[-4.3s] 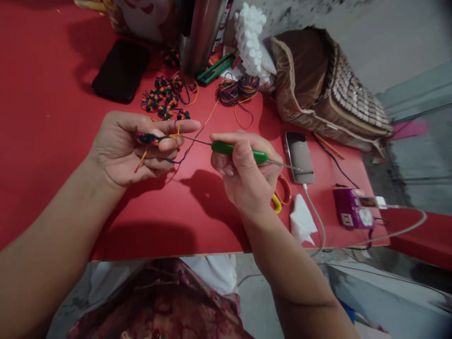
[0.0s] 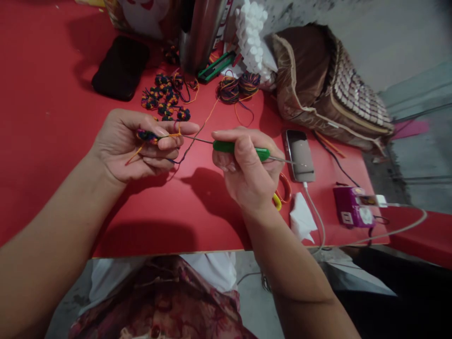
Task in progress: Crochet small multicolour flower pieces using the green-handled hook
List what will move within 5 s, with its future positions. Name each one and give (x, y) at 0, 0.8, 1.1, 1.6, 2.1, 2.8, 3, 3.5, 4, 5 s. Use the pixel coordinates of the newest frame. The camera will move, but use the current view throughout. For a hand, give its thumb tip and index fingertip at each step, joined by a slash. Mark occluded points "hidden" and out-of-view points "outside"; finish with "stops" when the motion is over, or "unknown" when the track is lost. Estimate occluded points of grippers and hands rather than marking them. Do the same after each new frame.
green-handled crochet hook: hidden (238, 140) (235, 143) (237, 152) (247, 142) (238, 149) (248, 140) (244, 139) (236, 144) (236, 150)
small multicolour crochet flower piece: (148, 137) (195, 151) (197, 155) (201, 156) (223, 156) (215, 172) (237, 160) (219, 146) (205, 143) (201, 141)
left hand: (172, 127)/(185, 123) (210, 147)/(207, 121) (210, 150)/(212, 126) (215, 154)/(217, 126) (209, 108)/(205, 141) (191, 108)/(197, 117) (194, 111)/(177, 153) (205, 140)/(207, 124) (206, 151)/(200, 115) (205, 150)/(199, 110)

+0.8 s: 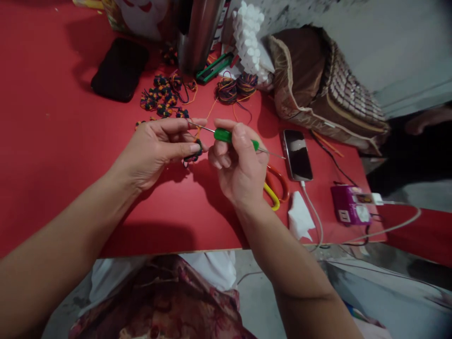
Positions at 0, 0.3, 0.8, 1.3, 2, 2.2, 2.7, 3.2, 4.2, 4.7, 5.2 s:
green-handled crochet hook: (236, 140) (233, 142) (235, 152) (244, 142) (235, 148) (245, 140) (242, 139) (234, 143) (234, 150) (230, 149) (230, 152)
small multicolour crochet flower piece: (194, 152) (196, 155) (200, 156) (221, 156) (214, 171) (235, 160) (217, 146) (204, 143) (200, 141) (193, 140) (195, 141)
left hand: (209, 147)/(205, 122) (209, 150)/(210, 127) (214, 154)/(215, 127) (207, 109)/(203, 141) (189, 109)/(195, 117) (192, 112)/(176, 153) (204, 141)/(205, 125) (205, 151)/(198, 115) (203, 150)/(197, 111) (193, 137)/(192, 115) (200, 146)/(194, 114)
right hand: (231, 120)/(213, 122) (215, 127)/(208, 129) (201, 139)/(198, 135) (223, 131)/(217, 131) (209, 149)/(209, 149) (231, 137)/(231, 139) (218, 125)/(215, 124) (207, 125)/(203, 125) (205, 133)/(204, 133) (198, 140)/(201, 134) (197, 137)/(203, 138)

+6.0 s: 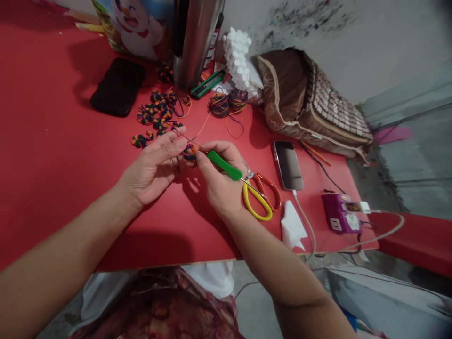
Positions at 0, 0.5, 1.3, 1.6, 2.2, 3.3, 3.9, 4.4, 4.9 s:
green-handled crochet hook: (225, 165) (227, 165) (225, 165) (227, 164) (226, 165) (222, 174) (220, 174) (221, 170) (225, 165)
left hand: (192, 139)/(185, 130) (195, 161)/(181, 128) (185, 166)/(191, 155) (191, 153)/(189, 143) (193, 148)/(189, 134) (194, 155)/(187, 131) (193, 154)/(179, 119) (192, 158)/(184, 131) (185, 154)/(184, 128)
right hand: (194, 152)/(199, 151) (199, 151)/(201, 150) (196, 157)/(186, 153) (195, 151)/(191, 140) (197, 153)/(194, 137) (197, 162)/(186, 150) (200, 155)/(187, 142) (196, 154)/(187, 150) (199, 151)/(193, 149)

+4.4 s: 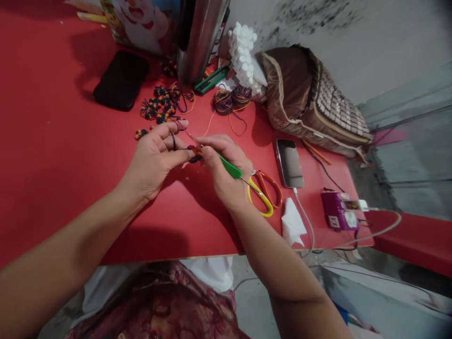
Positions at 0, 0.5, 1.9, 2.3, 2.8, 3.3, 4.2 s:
green-handled crochet hook: (226, 165) (230, 161) (231, 164) (231, 166) (229, 168) (231, 164) (244, 158)
left hand: (196, 153)/(189, 126) (190, 149)/(190, 122) (199, 150)/(185, 124) (200, 151)/(185, 118) (205, 154)/(189, 113) (207, 158)/(194, 120) (200, 158)/(199, 123)
right hand: (202, 149)/(192, 144) (204, 146)/(198, 144) (216, 145)/(204, 137) (215, 148)/(203, 139) (214, 150)/(202, 143) (217, 143)/(210, 138) (259, 117)/(218, 157)

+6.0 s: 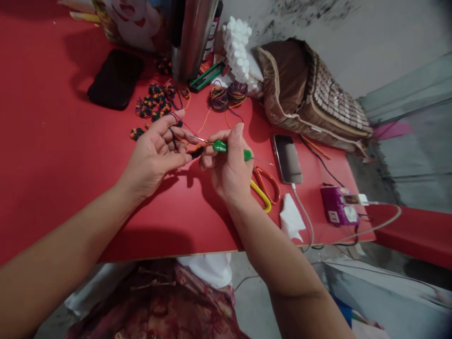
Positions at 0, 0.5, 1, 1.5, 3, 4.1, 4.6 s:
green-handled crochet hook: (232, 151) (229, 149) (231, 151) (232, 155) (224, 162) (236, 150) (235, 152)
small multicolour crochet flower piece: (195, 152) (193, 149) (189, 149) (191, 150) (196, 156) (200, 157) (202, 159)
left hand: (195, 155)/(185, 115) (190, 144)/(183, 116) (190, 143)/(182, 115) (194, 149)/(182, 116) (199, 154)/(186, 112) (203, 166)/(189, 113) (203, 164)/(192, 124)
right hand: (244, 110)/(209, 141) (239, 111)/(207, 142) (230, 112)/(208, 146) (233, 122)/(207, 147) (213, 141)/(202, 145) (259, 119)/(209, 143) (248, 127)/(205, 131)

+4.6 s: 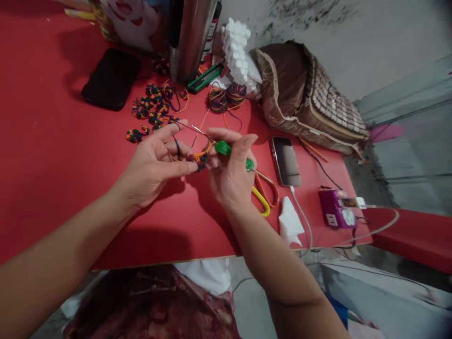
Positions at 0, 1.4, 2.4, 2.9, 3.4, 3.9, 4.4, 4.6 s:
green-handled crochet hook: (234, 155) (244, 159) (242, 159) (239, 159) (240, 158) (240, 159) (238, 164) (234, 167)
small multicolour crochet flower piece: (200, 162) (194, 154) (193, 154) (195, 158) (194, 155) stops
left hand: (200, 168)/(189, 126) (190, 161)/(187, 130) (189, 160)/(188, 130) (197, 153)/(188, 128) (192, 148)/(184, 124) (193, 146)/(182, 117) (194, 148)/(181, 111) (200, 152)/(183, 114)
right hand: (247, 130)/(203, 134) (291, 133)/(210, 158) (290, 134)/(209, 156) (283, 133)/(206, 156) (280, 131)/(207, 153) (285, 136)/(206, 154) (254, 135)/(200, 159) (239, 141)/(195, 161)

